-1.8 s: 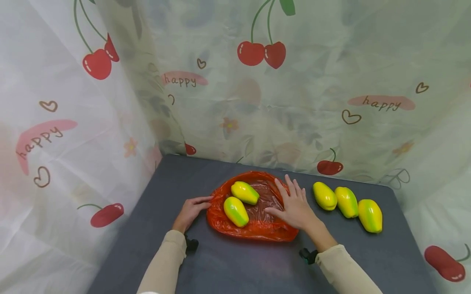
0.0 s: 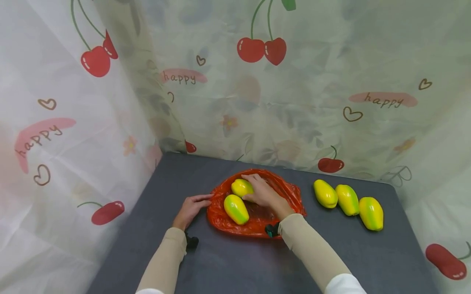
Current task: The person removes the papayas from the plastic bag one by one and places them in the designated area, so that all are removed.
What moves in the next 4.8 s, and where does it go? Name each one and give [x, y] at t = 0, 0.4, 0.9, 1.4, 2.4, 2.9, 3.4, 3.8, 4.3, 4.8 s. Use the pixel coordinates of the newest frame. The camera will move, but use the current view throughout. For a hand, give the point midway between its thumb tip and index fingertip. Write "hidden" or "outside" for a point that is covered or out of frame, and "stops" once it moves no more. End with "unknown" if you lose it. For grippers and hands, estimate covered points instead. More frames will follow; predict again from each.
yellow-green papaya: [244, 189] [243, 188] [242, 189] [244, 190] [253, 191] [265, 193] [284, 197] [301, 201] [314, 211] [323, 219]
right hand: [241, 184] [240, 186] [241, 188] [243, 188] [252, 188] [265, 190] [283, 194] [300, 196] [314, 206] [321, 214]

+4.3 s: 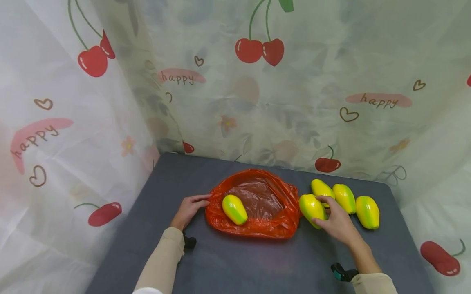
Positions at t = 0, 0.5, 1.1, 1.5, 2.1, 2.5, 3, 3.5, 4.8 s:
yellow-green papaya: [312, 210] [321, 218] stops
right hand: [311, 206] [319, 214] [322, 216] [323, 216] [322, 217] [321, 214] [316, 203] [305, 202] [251, 197]

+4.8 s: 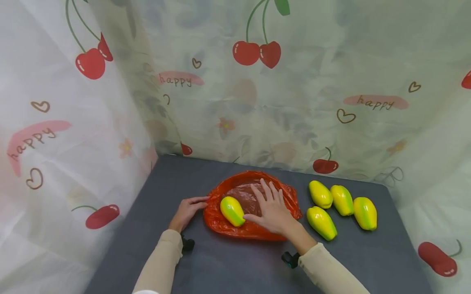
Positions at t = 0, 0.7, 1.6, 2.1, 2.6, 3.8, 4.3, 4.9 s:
yellow-green papaya: [233, 211] [233, 211] [232, 210] [232, 210] [232, 207] [254, 198] [272, 193] [297, 194]
right hand: [249, 198] [234, 200] [228, 202] [228, 203] [229, 199] [251, 190] [269, 186] [294, 186]

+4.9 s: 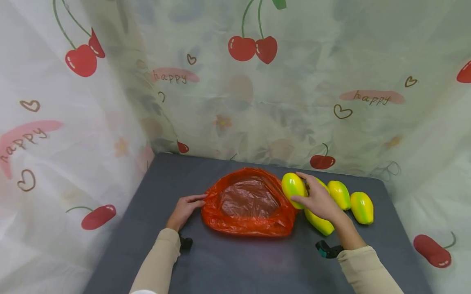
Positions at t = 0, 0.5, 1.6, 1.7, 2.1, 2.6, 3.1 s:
yellow-green papaya: [294, 190] [320, 196] [347, 220] [347, 221] [345, 221] [343, 223] [341, 222]
right hand: [291, 183] [317, 189] [344, 212] [343, 213] [342, 214] [339, 215] [338, 215]

